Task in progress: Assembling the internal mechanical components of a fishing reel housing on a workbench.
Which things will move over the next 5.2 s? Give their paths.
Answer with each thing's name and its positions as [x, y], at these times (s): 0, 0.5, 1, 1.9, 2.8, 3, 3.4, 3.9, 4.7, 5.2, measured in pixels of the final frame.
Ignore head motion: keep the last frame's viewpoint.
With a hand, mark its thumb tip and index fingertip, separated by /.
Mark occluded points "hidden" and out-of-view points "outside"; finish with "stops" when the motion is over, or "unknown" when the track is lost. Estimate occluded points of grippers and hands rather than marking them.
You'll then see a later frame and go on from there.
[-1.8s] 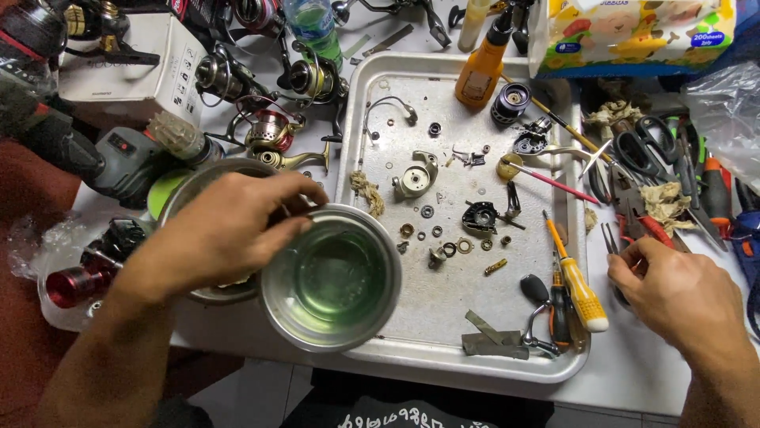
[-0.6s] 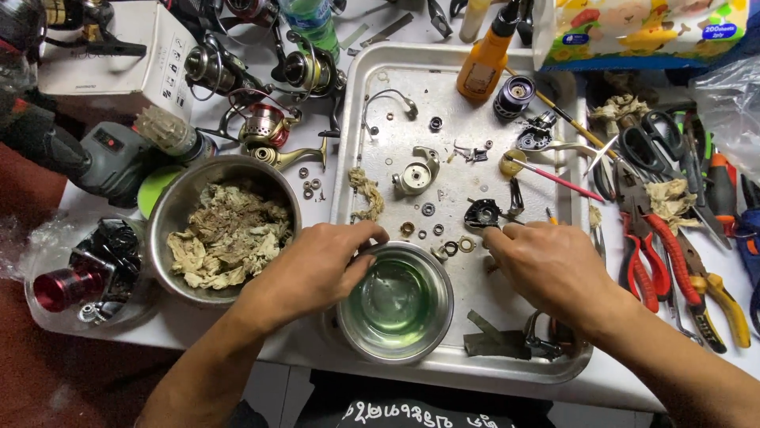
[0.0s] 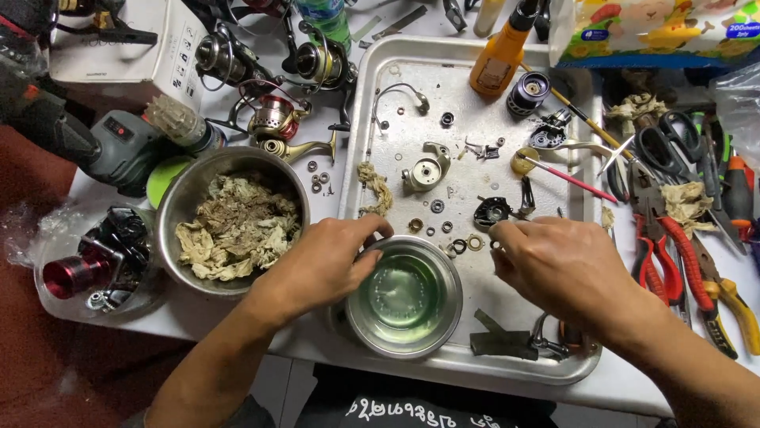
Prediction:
small steel bowl of green solvent: [403, 297] [401, 297] [392, 295] [388, 295] [389, 294] [394, 292] [401, 292] [430, 290] [434, 294] [438, 293]
small ball bearing: [495, 246] [381, 304] stops
small ball bearing: [448, 226] [448, 226] [448, 226] hidden [439, 225] [421, 248] hidden hidden hidden hidden
left hand: [382, 257]/[392, 237] [381, 257]/[386, 240] [356, 256]/[373, 232] [357, 257]/[365, 232] [352, 256]/[363, 233] [357, 255]/[367, 232] [360, 254]/[375, 229] [392, 261]/[398, 237] [397, 257]/[409, 236] [435, 312]/[429, 276]
right hand: [499, 255]/[515, 250] [434, 282]/[446, 287] [476, 237]/[480, 225] [426, 281]/[419, 270] [453, 238]/[447, 220] [440, 261]/[431, 245] [443, 245]/[447, 230] [441, 274]/[447, 267] [432, 294]/[423, 265] [440, 286]/[448, 282]

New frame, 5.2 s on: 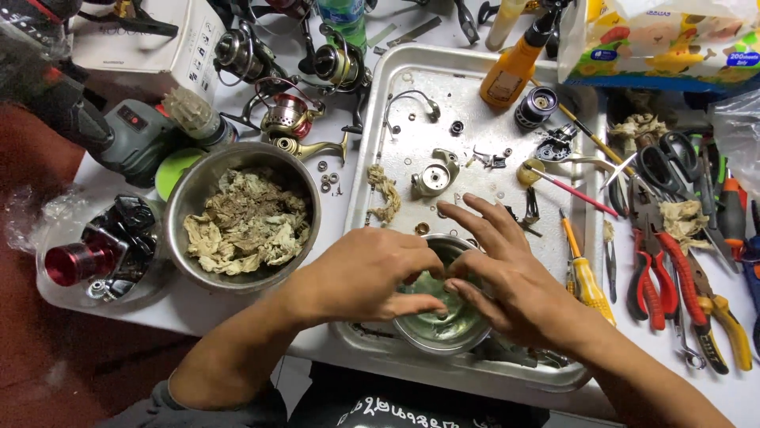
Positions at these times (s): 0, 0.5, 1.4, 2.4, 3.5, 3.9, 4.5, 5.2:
small ball bearing: hidden hidden hidden hidden hidden [458, 270] [450, 265] [440, 263]
left hand: [442, 312]/[437, 277] [445, 290]/[442, 278] [446, 287]/[441, 289] [457, 288]/[455, 292] [434, 278]/[453, 253] [456, 275]/[457, 234] [450, 277]/[459, 222] [431, 266]/[450, 213]
right hand: [448, 287]/[455, 283] [454, 283]/[461, 277] [475, 290]/[488, 287] [480, 290]/[487, 280] [441, 297]/[465, 298] [457, 287]/[464, 269] [458, 295]/[465, 259] [474, 328]/[477, 265]

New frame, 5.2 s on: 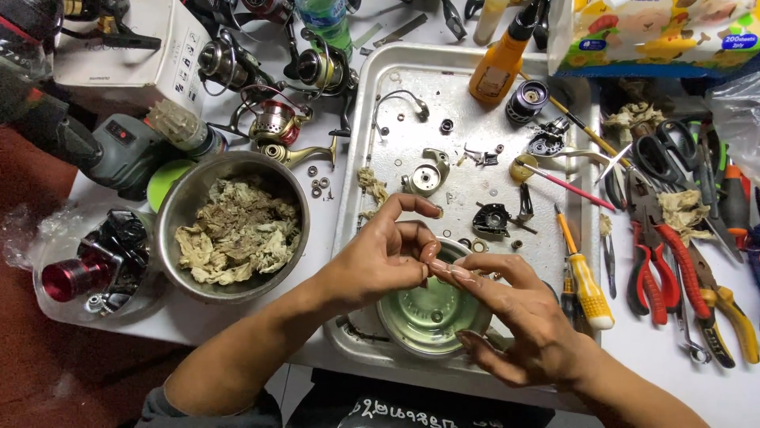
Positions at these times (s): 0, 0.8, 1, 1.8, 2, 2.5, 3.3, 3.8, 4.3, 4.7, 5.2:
right hand: [464, 334]/[463, 272] [485, 338]/[475, 264] [485, 346]/[470, 265] [480, 355]/[460, 266] [486, 351]/[460, 261] [503, 352]/[478, 261] [505, 350]/[480, 255] [524, 348]/[492, 250] [531, 343]/[488, 254] [497, 354]/[468, 259] [507, 347]/[479, 251]

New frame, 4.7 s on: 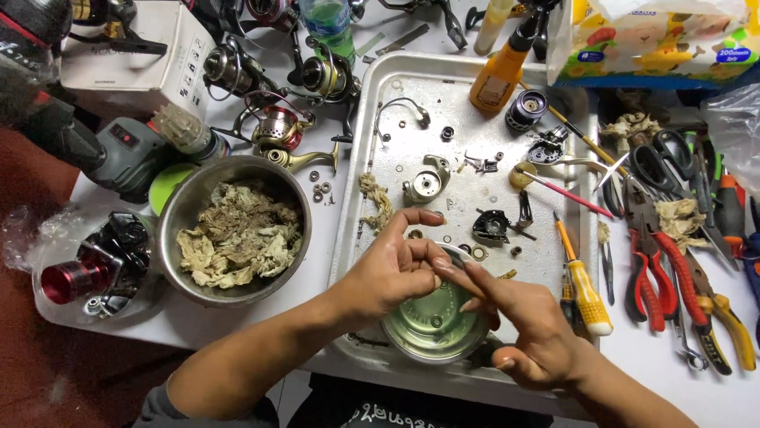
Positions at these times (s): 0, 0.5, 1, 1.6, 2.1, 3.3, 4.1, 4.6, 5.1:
left hand: [433, 280]/[442, 225] [436, 278]/[442, 224] [435, 277]/[440, 225] [435, 279]/[439, 224] [433, 282]/[436, 224] [428, 249]/[415, 205] [425, 250]/[418, 211] [423, 243]/[418, 203] [440, 289]/[435, 273]
right hand: [501, 358]/[472, 264] [511, 351]/[483, 256] [525, 352]/[491, 256] [506, 353]/[470, 262] [502, 304]/[490, 260] [436, 306]/[455, 302] [418, 304]/[431, 302] [413, 302]/[415, 299] [435, 314]/[430, 299]

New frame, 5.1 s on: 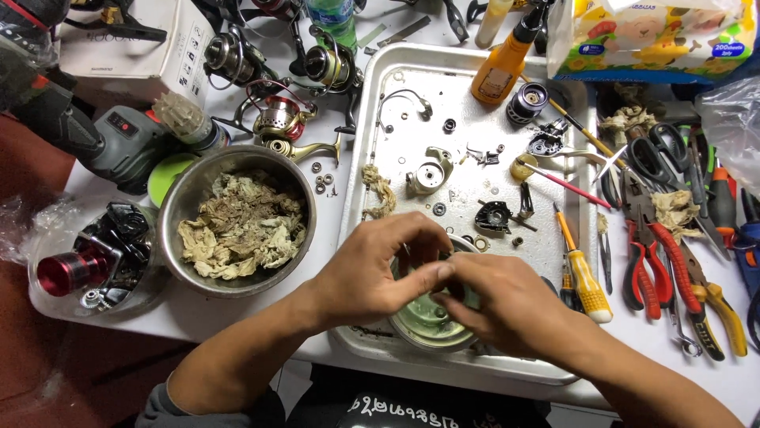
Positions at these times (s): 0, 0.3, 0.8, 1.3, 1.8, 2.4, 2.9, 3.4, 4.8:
small ball bearing: hidden [455, 275] [454, 275] [433, 258] [436, 266] [437, 266] [442, 269] [441, 268] [438, 263]
left hand: [449, 271]/[443, 256] [449, 283]/[456, 252] [450, 275]/[458, 230] [430, 261]/[429, 207] [434, 275]/[439, 222] [433, 275]/[437, 219] [432, 277]/[441, 221] [434, 274]/[438, 218] [431, 269]/[432, 210]
right hand: [440, 300]/[434, 285] [460, 277]/[462, 277] [466, 281]/[461, 282] [479, 302]/[463, 260] [476, 310]/[463, 253] [495, 323]/[469, 250] [516, 316]/[468, 246] [533, 312]/[477, 244] [504, 337]/[459, 251]

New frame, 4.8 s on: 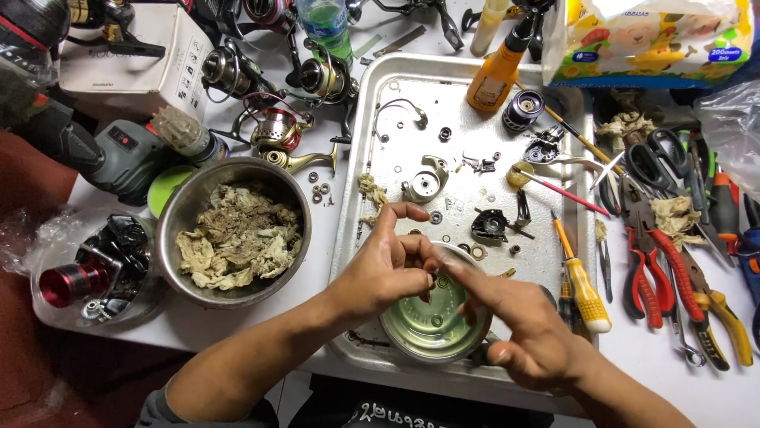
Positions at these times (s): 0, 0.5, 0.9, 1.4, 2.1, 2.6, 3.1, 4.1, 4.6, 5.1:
small ball bearing: [432, 276] [430, 273] [429, 271] [429, 269] [424, 263] [456, 281] [440, 295] hidden hidden hidden
left hand: [425, 282]/[426, 223] [424, 280]/[425, 222] [422, 277]/[427, 220] [425, 275]/[427, 219] [424, 273]/[425, 216] [448, 288]/[451, 239] [437, 266]/[431, 227] [427, 254]/[424, 227] [426, 252]/[418, 221] [425, 252]/[417, 221]
right hand: [495, 355]/[451, 265] [530, 354]/[480, 268] [501, 353]/[454, 263] [501, 352]/[459, 254] [493, 300]/[477, 262] [461, 291]/[464, 276] [440, 305]/[444, 297] [425, 303]/[427, 296] [432, 298]/[440, 299] [440, 299]/[441, 295]

